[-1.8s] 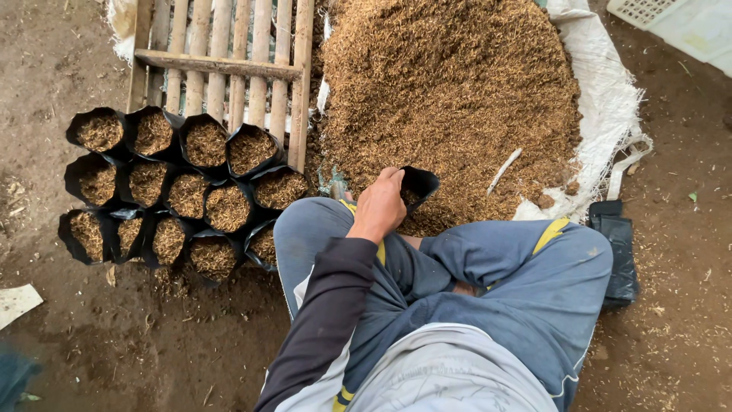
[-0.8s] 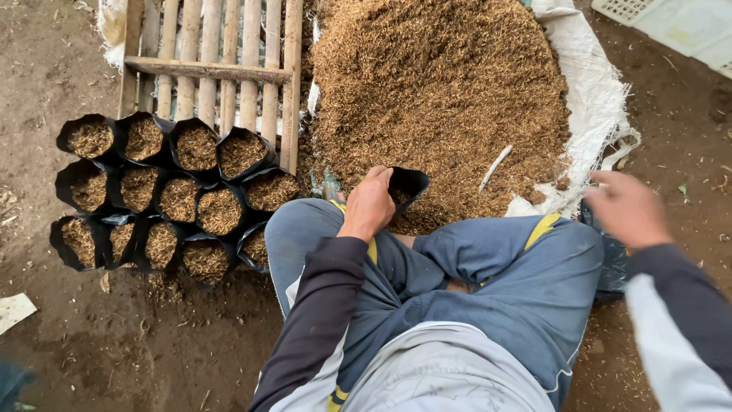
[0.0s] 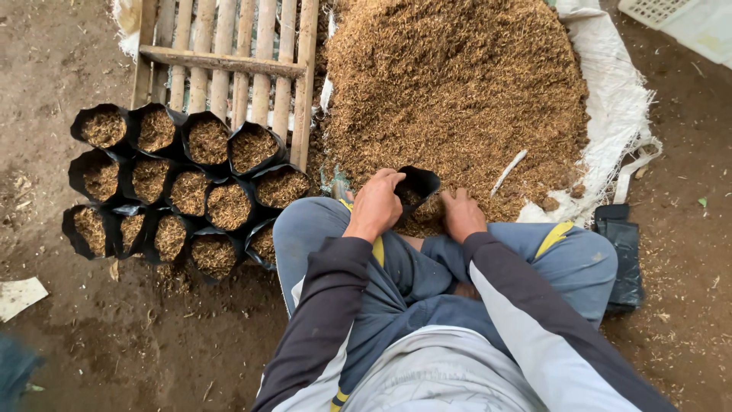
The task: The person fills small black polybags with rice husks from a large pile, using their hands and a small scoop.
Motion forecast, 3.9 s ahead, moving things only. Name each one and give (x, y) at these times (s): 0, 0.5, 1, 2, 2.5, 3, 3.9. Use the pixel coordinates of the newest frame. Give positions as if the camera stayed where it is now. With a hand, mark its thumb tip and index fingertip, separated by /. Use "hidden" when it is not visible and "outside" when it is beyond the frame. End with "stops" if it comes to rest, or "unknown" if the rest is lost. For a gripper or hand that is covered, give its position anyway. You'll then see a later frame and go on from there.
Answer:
right hand: (448, 216)/(446, 201) (441, 162)/(453, 149) (417, 169)/(408, 163) (432, 219)/(454, 196) (432, 221)/(428, 208) (441, 171)/(452, 156) (427, 199)/(432, 172)

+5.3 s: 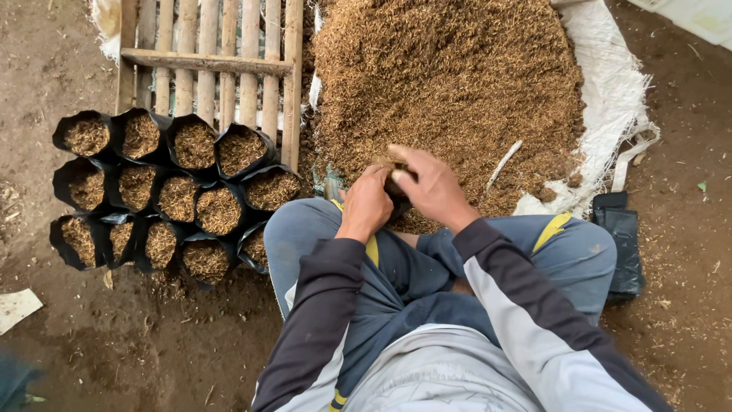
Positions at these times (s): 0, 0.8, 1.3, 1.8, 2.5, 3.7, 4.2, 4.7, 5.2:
black polybag with rice husks: (396, 189) (402, 185) (403, 186) (401, 185) (404, 185) (404, 183) (411, 179) (408, 182) (408, 185)
left hand: (380, 192)/(390, 171) (380, 194)/(392, 171) (379, 195)/(391, 174) (377, 193)/(383, 174) (380, 181)/(381, 178) (380, 175)/(380, 174) (390, 168)/(391, 164) (386, 169)/(387, 165) (386, 172)/(387, 169)
right hand: (405, 169)/(395, 148) (430, 198)/(448, 170) (439, 206)/(435, 200) (429, 156)/(435, 143) (426, 180)/(430, 191) (494, 157)/(512, 127) (460, 140)/(485, 110) (433, 189)/(444, 169) (410, 219)/(424, 193)

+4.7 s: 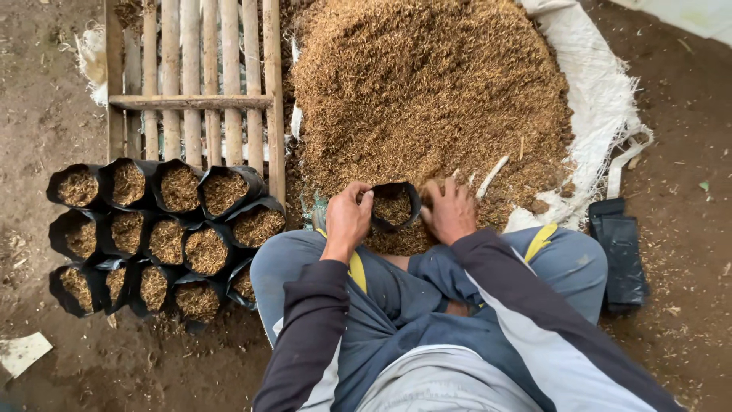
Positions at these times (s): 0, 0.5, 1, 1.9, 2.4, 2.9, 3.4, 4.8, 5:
black polybag with rice husks: (393, 206) (394, 209) (392, 209) (389, 208) (387, 210) (386, 216) (391, 221) (384, 221) (381, 221)
left hand: (370, 195)/(371, 190) (370, 198)/(372, 194) (368, 199)/(371, 195) (369, 200)/(372, 195) (373, 208)/(363, 202) (379, 216)/(366, 204) (377, 215)/(364, 204) (282, 189)/(268, 175) (266, 183)/(262, 176)
right hand: (423, 207)/(432, 187) (403, 238)/(415, 211) (428, 217)/(433, 206) (411, 195)/(411, 175) (403, 212)/(392, 199) (402, 227)/(393, 218) (490, 226)/(489, 204) (391, 248)/(404, 201) (383, 246)/(393, 201)

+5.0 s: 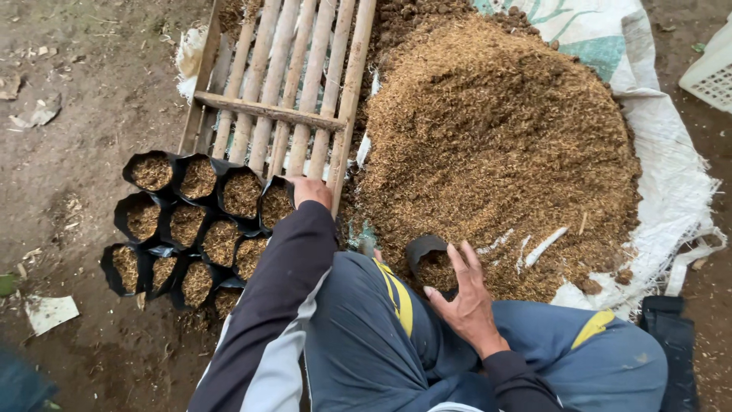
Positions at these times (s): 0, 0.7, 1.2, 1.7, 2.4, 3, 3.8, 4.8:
black polybag with rice husks: (433, 265) (431, 264) (434, 255) (323, 176) (309, 199) stops
black polybag with rice husks: (276, 205) (254, 204) hidden hidden hidden hidden (259, 210) (259, 210)
left hand: (322, 199)/(317, 192) (293, 198)/(291, 199) (296, 206)/(283, 192) (300, 207)/(286, 190) (292, 194)/(294, 184) (307, 165)/(309, 156) (346, 192)/(337, 180) (434, 280)/(424, 272)
right hand: (430, 290)/(450, 248) (438, 263)/(467, 231) (457, 238)/(452, 234) (339, 166)/(322, 161) (304, 174)/(309, 182) (376, 208)/(370, 193) (534, 292)/(533, 271) (475, 299)/(475, 281)

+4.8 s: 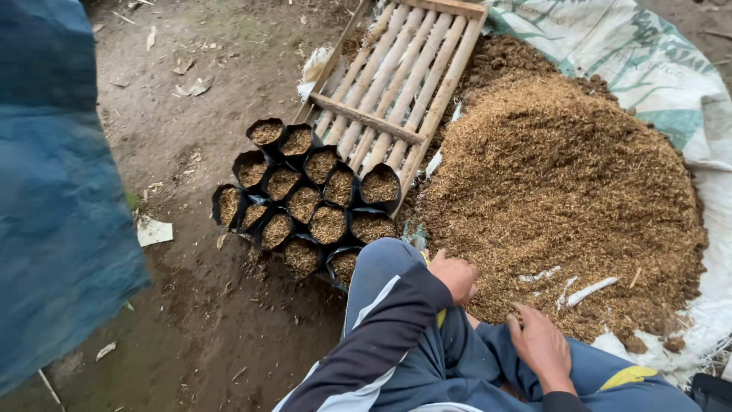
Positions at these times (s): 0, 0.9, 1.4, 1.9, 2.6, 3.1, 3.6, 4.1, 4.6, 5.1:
empty black polybag: outside outside outside outside outside outside outside outside (514, 325) (510, 311)
left hand: (474, 289)/(465, 281) (469, 283)/(462, 275) (462, 287)/(471, 258) (453, 284)/(456, 264) (454, 283)/(458, 265) (457, 283)/(460, 266) (459, 285)/(464, 266) (500, 306)/(506, 286) (497, 334)/(499, 316) (498, 321)/(498, 315)
right hand: (510, 317)/(513, 303) (499, 319)/(508, 323) (498, 321)/(505, 299) outside outside outside outside outside (533, 333)/(521, 335) (506, 324)/(515, 308)

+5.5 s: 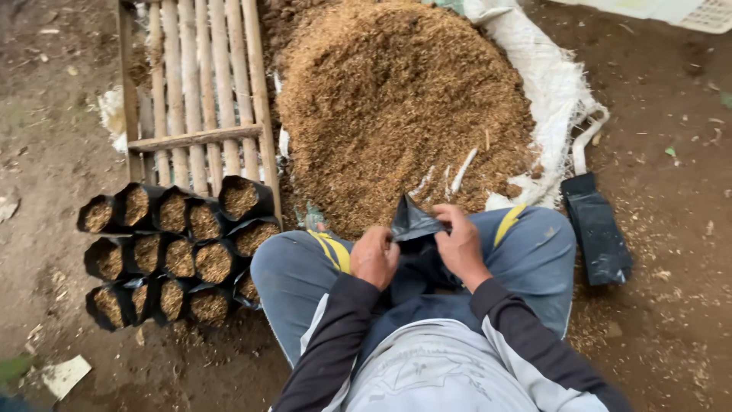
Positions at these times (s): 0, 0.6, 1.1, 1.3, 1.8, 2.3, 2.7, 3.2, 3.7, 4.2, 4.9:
empty black polybag: (413, 227) (405, 233) (387, 219) (365, 224) (327, 226) (322, 209) (320, 205) (321, 207) (325, 214) (329, 207) (332, 210)
left hand: (397, 243)/(391, 236) (391, 247)/(386, 230) (365, 240)/(361, 228) (342, 240)/(338, 234) (304, 230)/(304, 226) (300, 221)/(302, 218) (298, 217)/(300, 214) (299, 216)/(301, 213) (300, 223)/(303, 219) (302, 214)/(305, 210) (305, 215)/(308, 211)
right hand: (440, 232)/(434, 208) (424, 229)/(415, 210) (418, 217)/(403, 199) (392, 221)/(378, 208) (351, 165)/(353, 154) (344, 50)/(347, 1) (345, 60)/(359, 29) (360, 127)/(373, 104) (376, 187)/(379, 156) (419, 37)/(444, 11) (407, 105)/(425, 84)

